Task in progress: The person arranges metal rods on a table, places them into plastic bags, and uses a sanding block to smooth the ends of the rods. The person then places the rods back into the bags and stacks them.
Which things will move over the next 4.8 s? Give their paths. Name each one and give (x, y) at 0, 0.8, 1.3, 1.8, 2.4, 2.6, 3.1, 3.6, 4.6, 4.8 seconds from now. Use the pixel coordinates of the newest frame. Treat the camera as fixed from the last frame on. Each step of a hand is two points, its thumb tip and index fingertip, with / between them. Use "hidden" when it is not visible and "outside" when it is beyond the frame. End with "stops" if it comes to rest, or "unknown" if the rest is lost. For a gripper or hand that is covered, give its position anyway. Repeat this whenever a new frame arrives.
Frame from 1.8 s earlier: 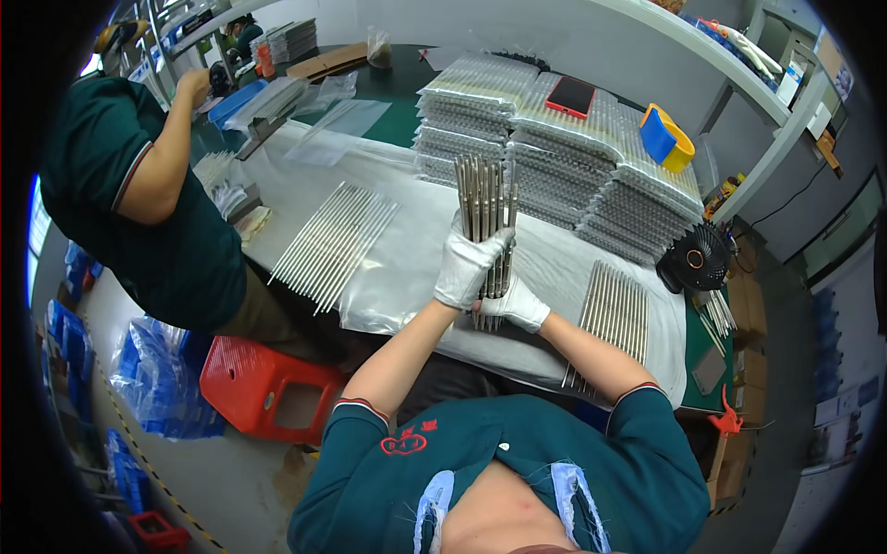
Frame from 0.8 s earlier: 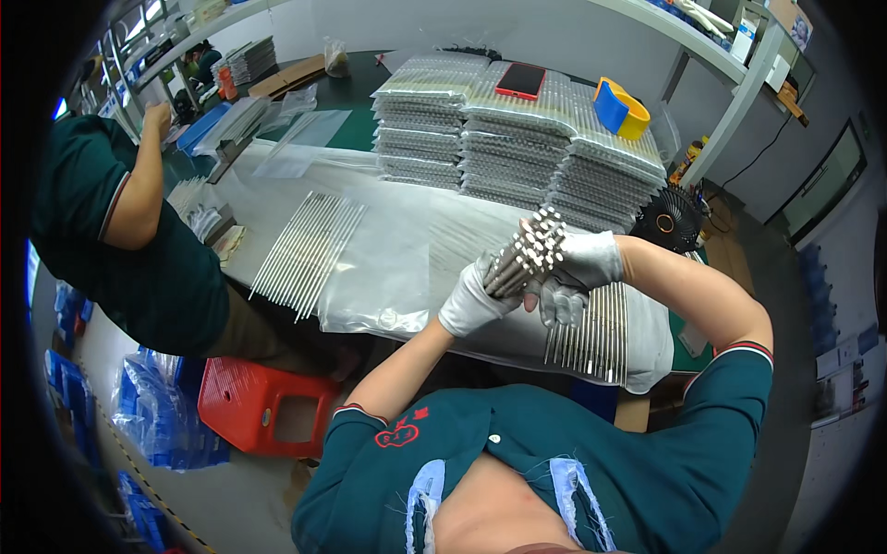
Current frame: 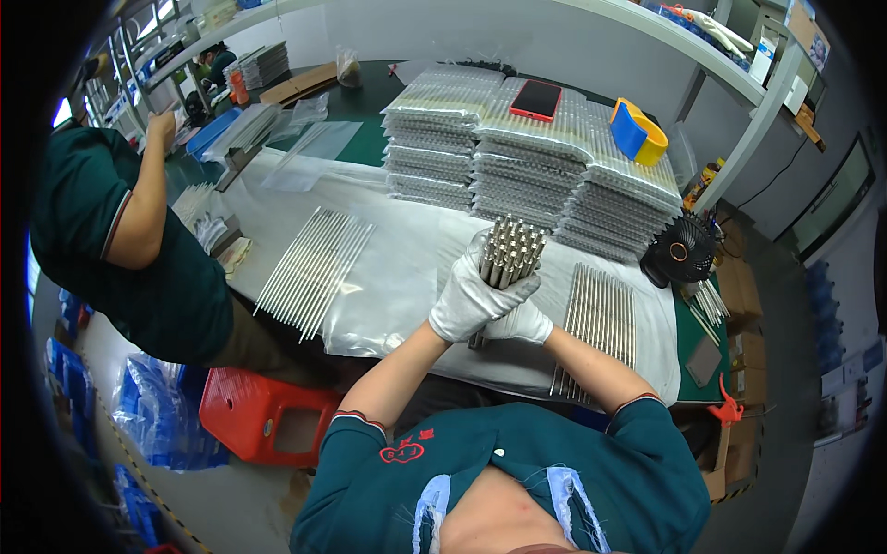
bundle of metal rods: (507, 263) (498, 323) (505, 310) (502, 254) (518, 257) (512, 254) (506, 319) (521, 334) (497, 346) (499, 336)
clear plastic bag: (381, 302) (381, 302) (381, 302) (381, 302) (381, 302) (381, 302) (381, 302) (390, 309) (447, 242) (421, 237)
left hand: (536, 281)/(526, 248) (521, 350)/(526, 317) (526, 340)/(525, 307) (527, 281)/(507, 246) (544, 296)/(511, 236) (534, 284)/(506, 239) (482, 276)/(466, 248) (348, 331)/(359, 301) (484, 315)/(489, 304) (450, 296)/(459, 275)
right hand: (468, 326)/(459, 270) (477, 366)/(465, 302) (481, 360)/(465, 311) (472, 326)/(465, 280) (472, 316)/(473, 268) (467, 312)/(474, 264) (507, 313)/(486, 306) (525, 318)/(504, 313) (494, 341)/(478, 350) (502, 338)/(467, 333)

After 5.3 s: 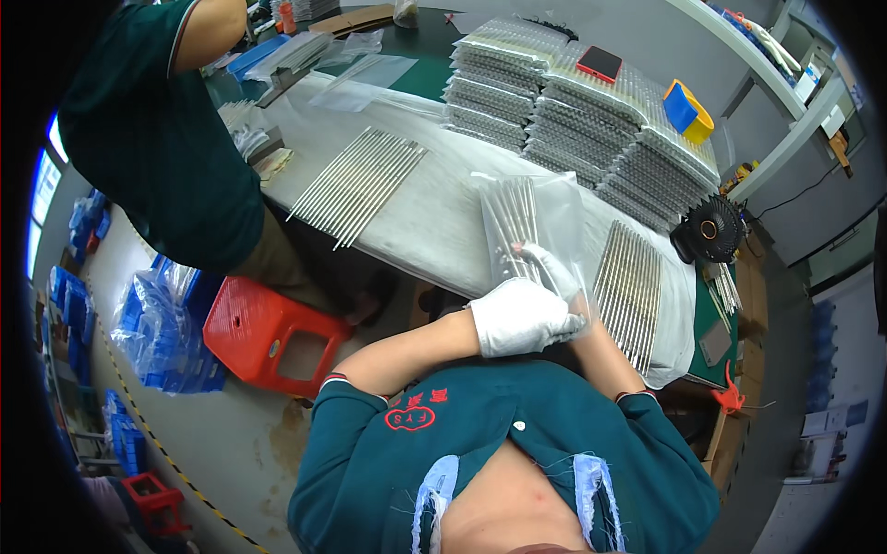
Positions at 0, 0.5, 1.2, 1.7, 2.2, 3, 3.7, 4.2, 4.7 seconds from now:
bundle of metal rods: (518, 242) (499, 231) (500, 220) stops
bundle of metal rods: (626, 294) (626, 294) (626, 294) (622, 292) (591, 292) (590, 318) (604, 302) (647, 222) (598, 185)
clear plastic bag: (534, 242) (522, 230) (491, 242) (498, 241) stops
left hand: (559, 328)/(581, 324) (550, 317)/(564, 281) (420, 295)/(441, 267) (516, 254)/(537, 234) (601, 232)/(608, 214) (605, 254)/(610, 237) (598, 344)/(630, 347) (664, 210)/(663, 201) (624, 197)/(621, 193)
right hand: (521, 246)/(507, 253) (515, 243)/(532, 220) (511, 346)/(486, 315) (610, 317)/(613, 282) (604, 231)/(605, 217) (617, 262)/(621, 241) (620, 340)/(613, 309) (652, 221)/(631, 216) (553, 233)/(567, 202)

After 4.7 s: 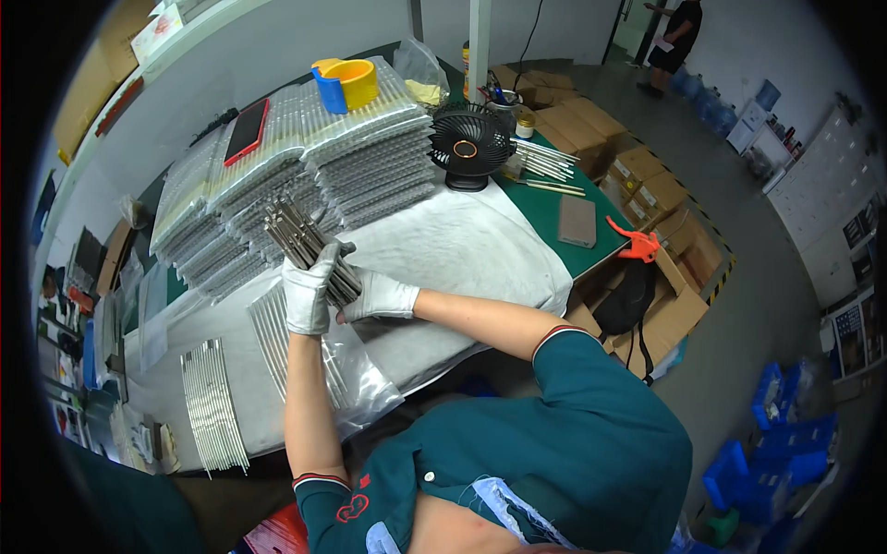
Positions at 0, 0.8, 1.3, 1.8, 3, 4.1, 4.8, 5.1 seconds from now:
bundle of metal rods: (313, 255) (366, 304) (388, 334) (395, 355) (334, 296) (412, 373) (337, 287) (351, 288)
left hand: (336, 243)/(334, 239) (394, 319)/(380, 290) (405, 340)/(391, 316) (412, 366)/(395, 323) (357, 296)/(298, 251) (422, 395)/(413, 361) (368, 297)/(355, 269) (380, 310)/(364, 275)
right hand: (335, 318)/(322, 277) (355, 348)/(333, 320) (405, 324)/(393, 308) (406, 317)/(378, 360) (332, 314)/(319, 282) (390, 361)/(382, 360) (351, 341)/(328, 296) (355, 333)/(336, 305)

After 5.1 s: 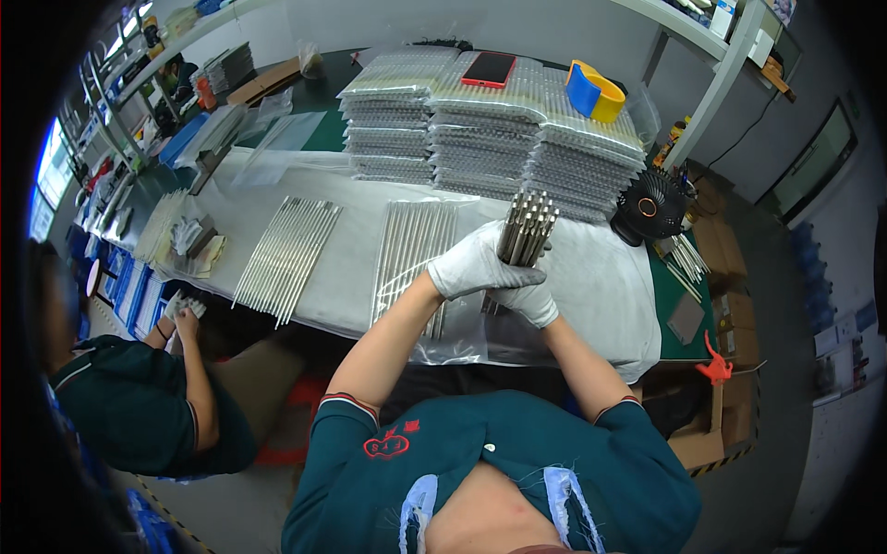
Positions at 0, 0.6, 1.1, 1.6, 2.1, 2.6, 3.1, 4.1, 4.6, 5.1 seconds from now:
bundle of metal rods: (414, 260) (414, 260) (414, 260) (435, 268) (420, 258) (407, 252) (417, 277) hidden hidden hidden
bundle of metal rods: (521, 247) (551, 294) (557, 294) (550, 311) (506, 354) (445, 258) (459, 270) hidden hidden hidden
clear plastic bag: (427, 277) (427, 277) (426, 281) (443, 276) (433, 270) (425, 260) (443, 282) (448, 287) stops
left hand: (542, 277)/(543, 244) (423, 366)/(432, 299) (453, 345)/(461, 324) (474, 336)/(478, 320) (476, 316)/(475, 305) (472, 312)/(478, 299) (507, 373)/(514, 359) (458, 350)/(452, 295) (433, 302)/(420, 275) (477, 358)/(476, 311)
right hand: (483, 284)/(486, 252) (556, 274)/(544, 274) (569, 277)/(555, 275) (557, 324)/(535, 317) (517, 378)/(501, 378) (454, 242)/(426, 245) (526, 346)/(532, 319) (463, 396)/(454, 397) (482, 374)/(453, 398) (489, 370)/(449, 393)

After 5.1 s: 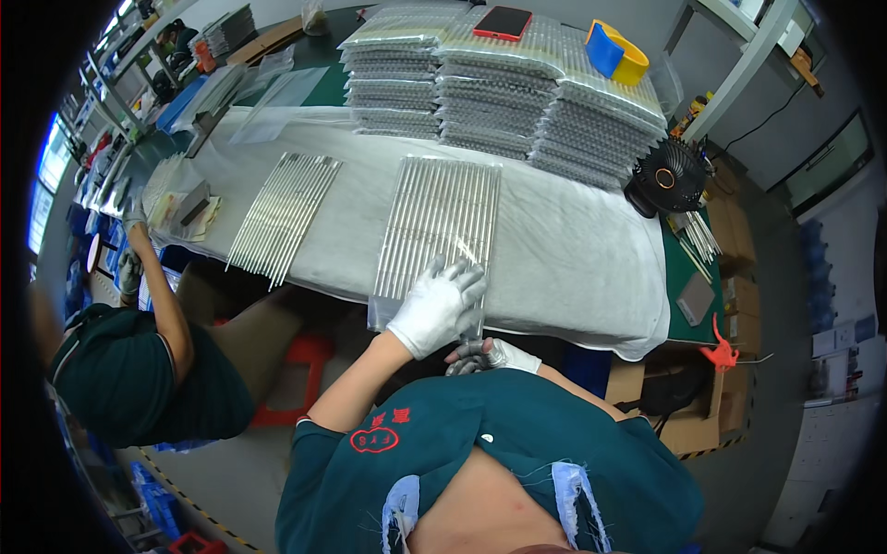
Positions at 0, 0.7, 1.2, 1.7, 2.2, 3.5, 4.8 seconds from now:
single metal rod: hidden hidden hidden hidden hidden (401, 356) (537, 342)
left hand: (478, 325)/(480, 275) (449, 296)/(444, 243) (480, 323)/(469, 271) (479, 324)/(488, 291) (472, 320)/(486, 298) (405, 413)/(393, 378) (536, 360)/(537, 346)
right hand: (491, 339)/(448, 361) (479, 307)/(468, 335) (510, 336)/(506, 367) (484, 369)/(474, 389) (481, 369)/(468, 383) (396, 417)/(397, 416) (687, 294)/(709, 278)

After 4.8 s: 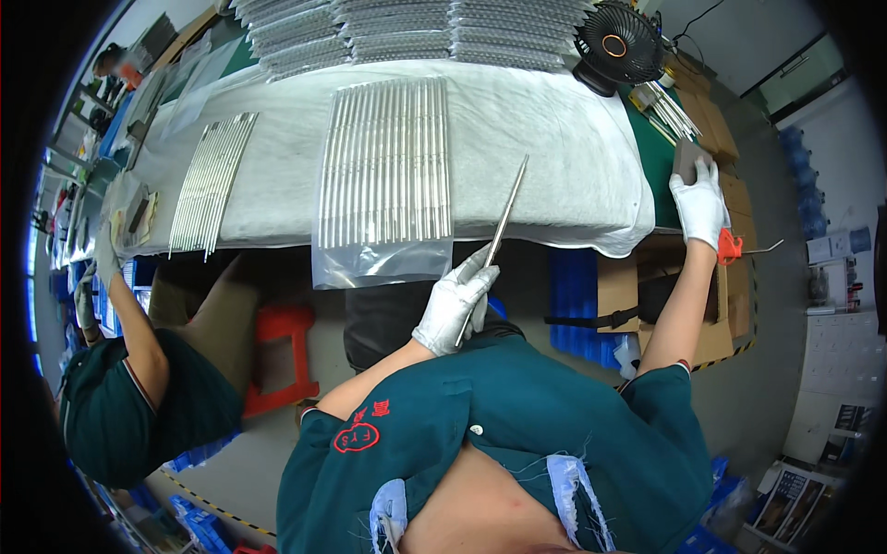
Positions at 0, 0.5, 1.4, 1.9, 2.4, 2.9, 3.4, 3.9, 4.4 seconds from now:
single metal rod: (495, 247) (500, 236) (495, 251) (504, 233) (368, 339) (405, 234) (422, 218) hidden hidden
gray sanding block: (689, 162) (575, 180) (515, 177) (648, 170) stops
left hand: (495, 268)/(498, 254) (495, 278)/(496, 255) (494, 272)/(498, 254) (496, 282)/(501, 262) (339, 397)/(342, 377) (398, 295)/(400, 272) (404, 274)/(393, 244) (379, 311)/(378, 286) (383, 315)/(385, 293)
right hand: (670, 176)/(692, 157) (577, 223)/(579, 175) (549, 223)/(517, 192) (649, 203)/(658, 166) (521, 268)/(511, 260) (422, 353)/(417, 355) (412, 284)/(411, 307) (408, 245)/(398, 261) (406, 268)/(397, 286)

